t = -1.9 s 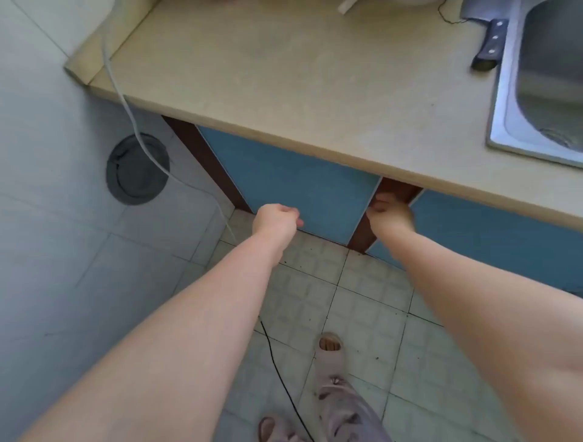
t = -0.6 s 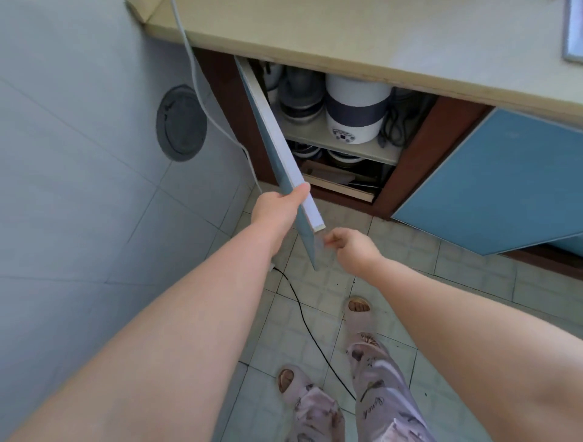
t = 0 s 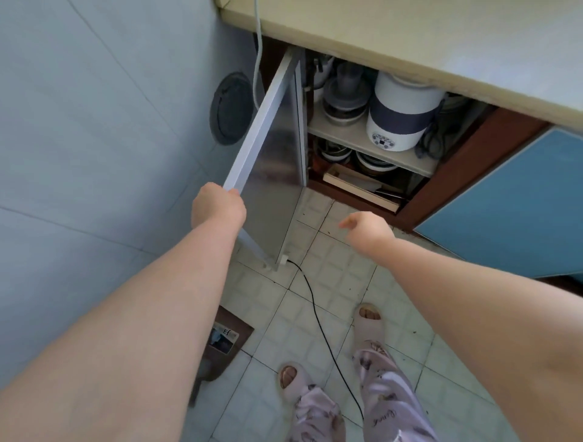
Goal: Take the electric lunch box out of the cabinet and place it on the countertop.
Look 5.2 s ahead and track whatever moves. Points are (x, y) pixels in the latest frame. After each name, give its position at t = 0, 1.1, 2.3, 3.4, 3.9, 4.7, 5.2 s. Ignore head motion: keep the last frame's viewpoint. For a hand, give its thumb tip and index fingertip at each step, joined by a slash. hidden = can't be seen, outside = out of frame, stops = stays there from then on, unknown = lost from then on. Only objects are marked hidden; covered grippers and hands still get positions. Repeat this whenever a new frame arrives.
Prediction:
blue cabinet door: (271, 164) (301, 144) stops
white and purple electric lunch box: (402, 113) (402, 113) (402, 113) (402, 113) (406, 110) (393, 119) (369, 146)
gray power cord: (435, 139) (435, 139) (434, 144) (415, 170) (438, 134) (421, 150) (414, 176)
left hand: (229, 190)/(223, 196) (350, 166)/(350, 168) (365, 134)/(368, 131) (374, 158)/(380, 158) (376, 100)/(376, 107) (360, 103)/(361, 110) (329, 143)/(333, 148)
right hand: (359, 231)/(339, 223) (413, 180)/(408, 173) (416, 152)/(428, 144) (398, 163)/(403, 164) (429, 128)/(428, 128) (416, 132)/(410, 139) (403, 163)/(394, 176)

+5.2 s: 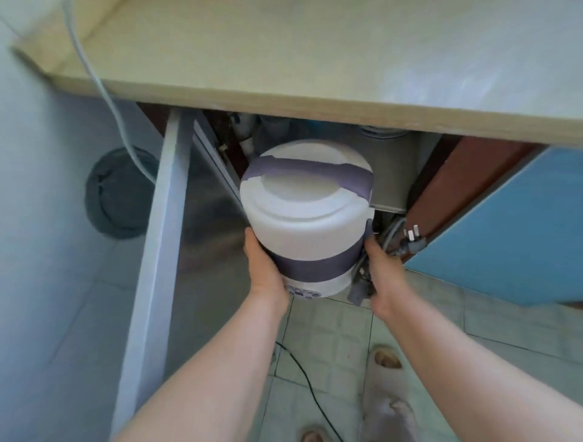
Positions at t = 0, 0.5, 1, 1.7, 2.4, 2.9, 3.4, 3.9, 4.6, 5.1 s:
white and purple electric lunch box: (308, 217) (280, 188) hidden hidden hidden hidden hidden hidden hidden hidden
gray power cord: (383, 248) (447, 257) hidden hidden hidden hidden hidden hidden hidden hidden
left hand: (254, 220)/(268, 218) (161, 196)/(219, 190) unknown
right hand: (363, 223)/(356, 239) (411, 206)/(389, 226) unknown

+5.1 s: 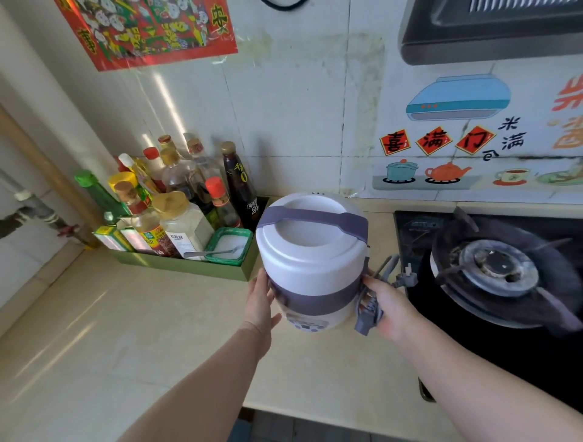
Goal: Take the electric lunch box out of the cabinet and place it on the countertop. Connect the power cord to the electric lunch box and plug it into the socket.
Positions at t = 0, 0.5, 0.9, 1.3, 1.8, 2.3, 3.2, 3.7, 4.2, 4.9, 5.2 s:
gray power cord: (378, 292) (375, 339) (306, 353) (235, 344) (202, 345) (200, 360) (145, 346) (166, 379) (170, 352) outside (20, 405)
left hand: (264, 265)/(271, 268) (247, 303)/(260, 313) (221, 320)/(247, 336) (216, 322)/(221, 332) (153, 313)/(160, 325) (194, 324)/(209, 333) (79, 299)/(104, 299) (97, 315)/(100, 331) (118, 323)/(118, 318) outside (35, 371)/(38, 355)
right hand: (362, 273)/(357, 271) (348, 346)/(350, 352) (285, 377)/(281, 371) (209, 375)/(215, 352) (270, 326)/(259, 332) (244, 356)/(255, 365) (264, 351)/(243, 324) (141, 331)/(139, 338) (181, 355)/(173, 332) (125, 368)/(127, 340) (64, 355)/(62, 333)

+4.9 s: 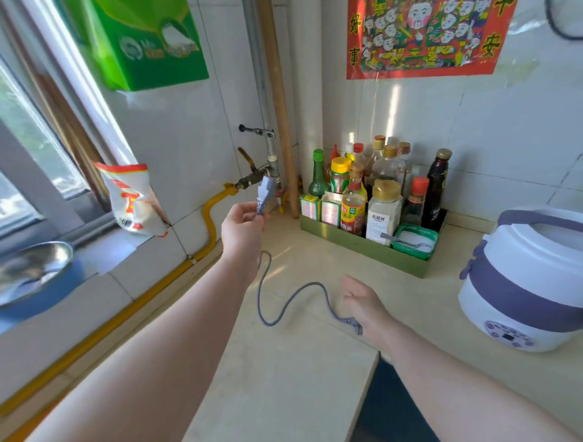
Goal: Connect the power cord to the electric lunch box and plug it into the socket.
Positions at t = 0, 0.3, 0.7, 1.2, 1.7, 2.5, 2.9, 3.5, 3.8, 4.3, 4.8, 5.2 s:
white and purple electric lunch box: (527, 278) (527, 278) (527, 278) (527, 278) (532, 279) (532, 280) (535, 279) (543, 278) (572, 278) (576, 278) (577, 276) (582, 279)
gray power cord: (278, 314) (296, 295) (308, 268) (392, 281) (377, 263) (377, 261) (387, 275) (386, 285) (395, 288) (375, 284) (372, 279) (373, 286)
left hand: (257, 219)/(260, 205) (305, 276)/(316, 264) (392, 277)/(391, 277) (476, 256)/(483, 267) (462, 234)/(471, 244) (468, 242)/(469, 253) (465, 257)/(474, 271) (475, 266)/(468, 276) (493, 279)/(495, 288) (450, 290)/(439, 294) (465, 292)/(448, 298) (479, 311)/(471, 310)
right hand: (346, 303)/(340, 284) (335, 271)/(333, 255) (410, 285)/(410, 271) outside outside outside outside outside outside (553, 239)/outside (558, 265)/(567, 231) (557, 260)/(579, 227)

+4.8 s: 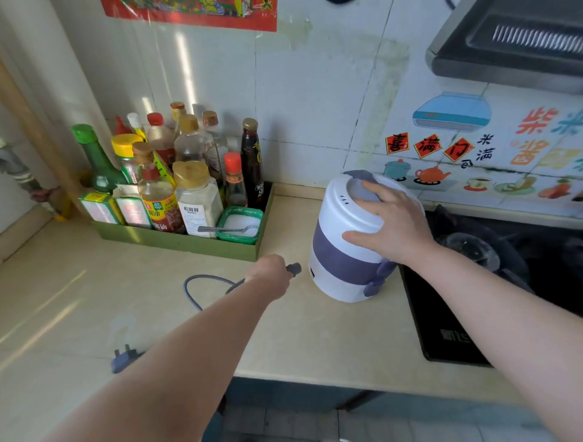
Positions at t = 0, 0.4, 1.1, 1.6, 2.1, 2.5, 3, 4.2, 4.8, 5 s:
gray power cord: (193, 287) (196, 295) (195, 288) (192, 296) (192, 295) (193, 291) (190, 286) (240, 269) (205, 346) (208, 337)
left hand: (289, 270)/(277, 279) (302, 284)/(297, 284) (298, 294)/(305, 290) (297, 283)/(295, 282) (301, 280)/(303, 279) (309, 279)/(305, 276) (297, 283)/(293, 290) (212, 301)/(218, 300) (124, 356)/(97, 379) (138, 348)/(123, 370)
right hand: (343, 233)/(347, 198) (342, 229)/(354, 192) (336, 227)/(350, 194) (334, 228)/(351, 191) (331, 227)/(361, 173) (329, 228)/(360, 172) (331, 225)/(358, 170) (284, 248)/(278, 216) (200, 315)/(187, 315) (202, 309)/(190, 312)

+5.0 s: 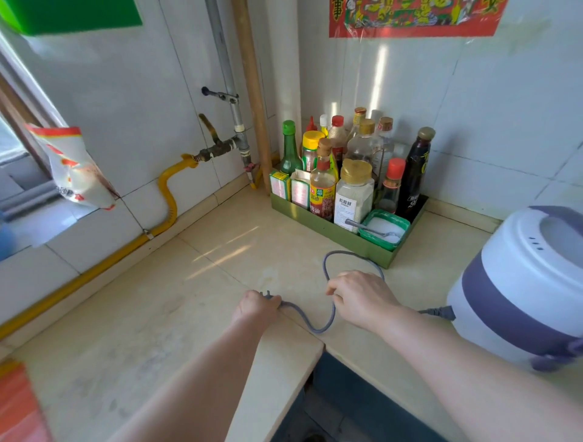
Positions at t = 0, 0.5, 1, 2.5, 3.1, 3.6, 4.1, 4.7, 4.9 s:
white and purple electric lunch box: (521, 287) (521, 287) (521, 287) (565, 305) (571, 305) outside outside hidden hidden
gray power cord: (328, 314) (365, 295) (419, 290) (408, 264) (463, 290) (491, 265) (503, 178) (512, 80) (525, 44)
left hand: (277, 295)/(264, 306) (333, 262)/(316, 256) (486, 297)/(472, 303) (504, 255)/(516, 263) (510, 222)/(505, 240) (576, 141)/(582, 165) outside outside outside
right hand: (334, 287)/(323, 285) (411, 324)/(391, 320) outside/(568, 376) outside outside outside outside outside outside

